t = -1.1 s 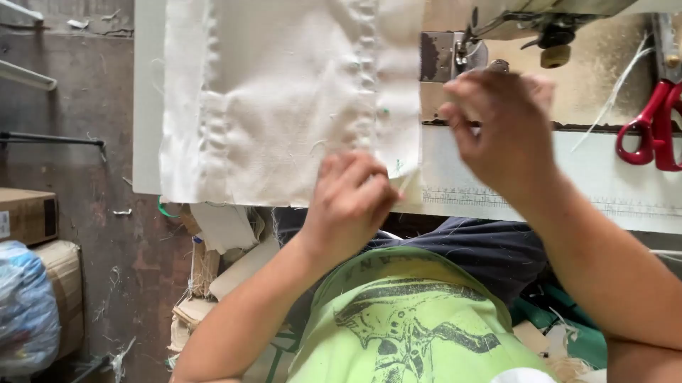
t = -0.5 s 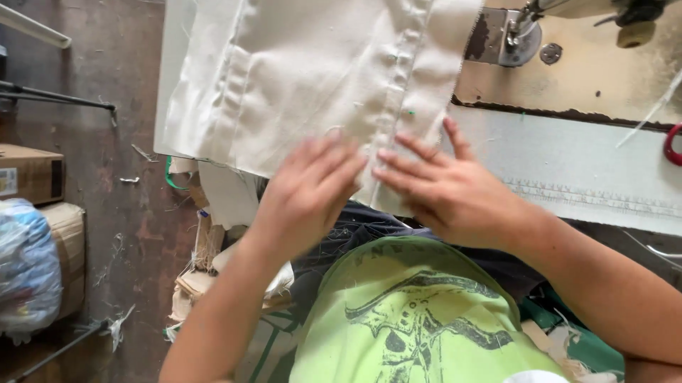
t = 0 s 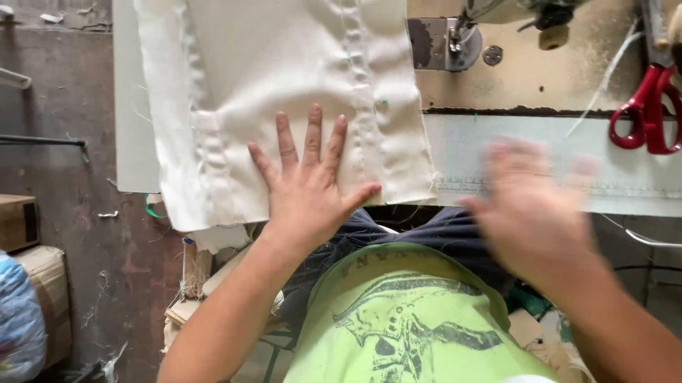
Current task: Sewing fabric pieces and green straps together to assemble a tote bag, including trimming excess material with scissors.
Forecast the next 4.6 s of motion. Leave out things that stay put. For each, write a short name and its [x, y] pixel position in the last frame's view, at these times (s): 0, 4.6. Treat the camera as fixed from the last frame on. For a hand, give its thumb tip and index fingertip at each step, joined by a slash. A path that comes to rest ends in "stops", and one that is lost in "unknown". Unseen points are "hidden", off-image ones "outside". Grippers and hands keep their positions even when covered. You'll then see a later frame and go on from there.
white fabric panel with stitched seams: [286, 101] [288, 205]
left hand: [384, 188]/[340, 117] outside

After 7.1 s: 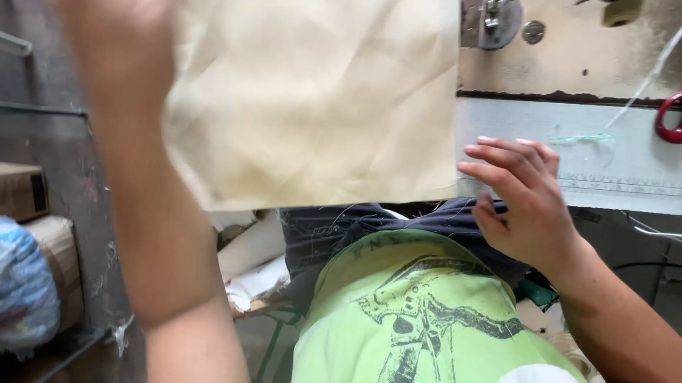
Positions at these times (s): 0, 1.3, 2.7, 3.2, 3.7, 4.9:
cream fabric sheet: [314, 85] [312, 86] [315, 71] [318, 76] [312, 89] [293, 54]
left hand: [54, 16]/[37, 29] [243, 84]/[180, 37] unknown
right hand: [488, 189]/[463, 170] [435, 199]/[433, 201] [459, 138]/[435, 121] [458, 164]/[434, 148] [432, 165]/[433, 126] [428, 155]/[430, 117]

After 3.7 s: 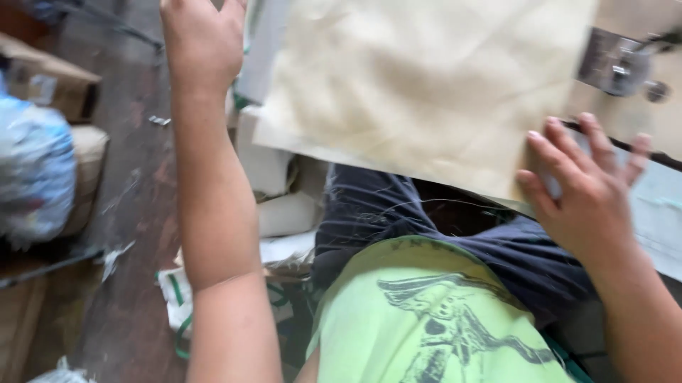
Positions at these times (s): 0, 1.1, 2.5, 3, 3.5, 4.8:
cream fabric sheet: [421, 74] [420, 37] [471, 94] stops
white hemmed pocket piece: hidden hidden hidden hidden [305, 193] [501, 91]
right hand: [519, 176]/[532, 140] [525, 163]/[537, 129] unknown

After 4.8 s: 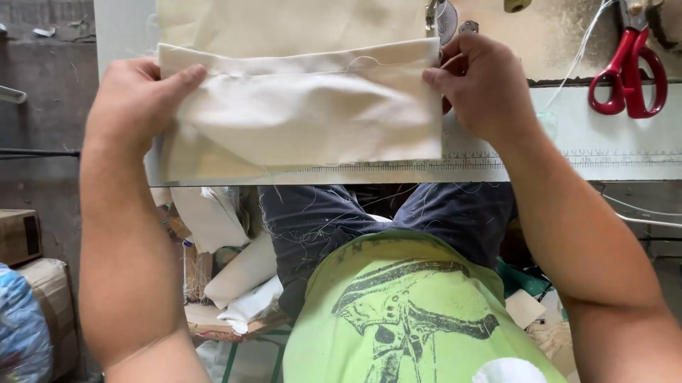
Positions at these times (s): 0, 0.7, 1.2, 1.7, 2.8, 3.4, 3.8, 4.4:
cream fabric sheet: [293, 30] [293, 30] [293, 30] [292, 12] [293, 5] outside outside [298, 1]
white hemmed pocket piece: [304, 106] [305, 102] [294, 104] [296, 99] [301, 85] [300, 83] [297, 74] [300, 72]
left hand: [199, 72]/[196, 73] [197, 78]/[192, 86] [409, 73]/[428, 58] [427, 90]/[428, 55] [411, 26]/[402, 25] [428, 69]/[426, 41] [423, 70]/[428, 35] [431, 85]/[428, 32]
right hand: [428, 73]/[438, 72] [426, 77]/[448, 57] [427, 82]/[441, 76] [426, 81]/[432, 57] [443, 68]/[444, 58] [431, 80]/[438, 60] [443, 47]/[443, 24] [435, 121]/[435, 121]

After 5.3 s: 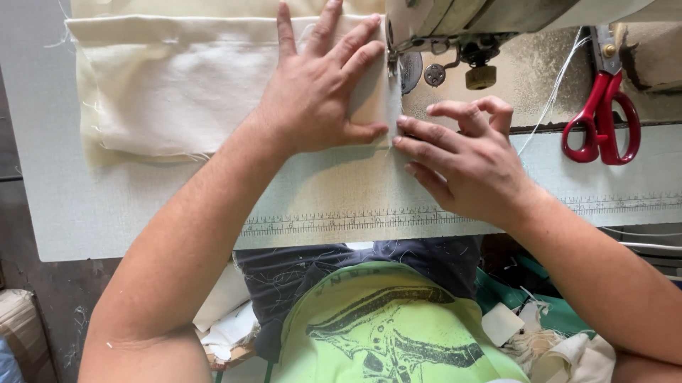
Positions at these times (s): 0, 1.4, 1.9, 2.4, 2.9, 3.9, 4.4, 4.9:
cream fabric sheet: [224, 7] [56, 30] [64, 118] [116, 195] [117, 194] [121, 198] [130, 190] [142, 202]
white hemmed pocket piece: [234, 85] [181, 22] [212, 151] [276, 196] [265, 191] [274, 202] [226, 140] [285, 191]
red-handled scissors: [606, 83] [606, 83] [605, 124] [603, 142] [206, 314] [236, 193] [599, 127] [610, 123]
left hand: [391, 133]/[383, 41] outside [250, 65]/outside [291, 161]/[239, 102] [293, 189]/[237, 129] [301, 211]/[236, 152] [197, 43]/[136, 1] [277, 138]/[217, 79]

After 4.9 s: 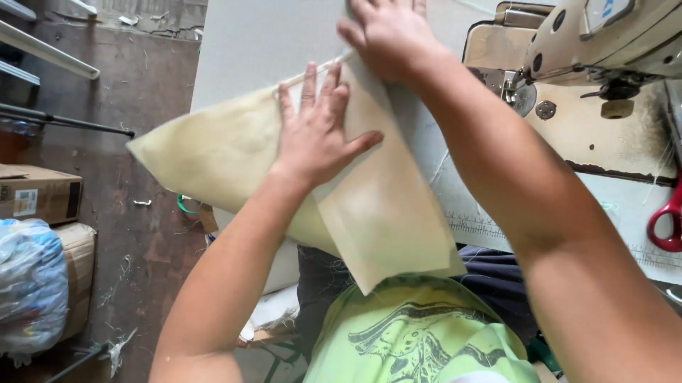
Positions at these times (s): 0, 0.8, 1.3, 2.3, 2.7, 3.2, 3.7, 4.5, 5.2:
cream fabric sheet: [261, 160] [270, 111] [289, 127] [306, 151] [370, 230] [363, 231] [383, 233] [382, 248] [387, 253]
white hemmed pocket piece: [373, 181] [378, 114] [376, 98] [387, 116] [392, 156] [401, 164] [406, 162] [407, 176] [417, 179]
left hand: [383, 134]/[345, 78] [414, 72]/[390, 6] [473, 144]/[446, 74] [376, 70]/[370, 9] [373, 126]/[336, 74] [486, 253]/[481, 200] [454, 214]/[456, 212] [351, 126]/[323, 80] [350, 126]/[325, 78]

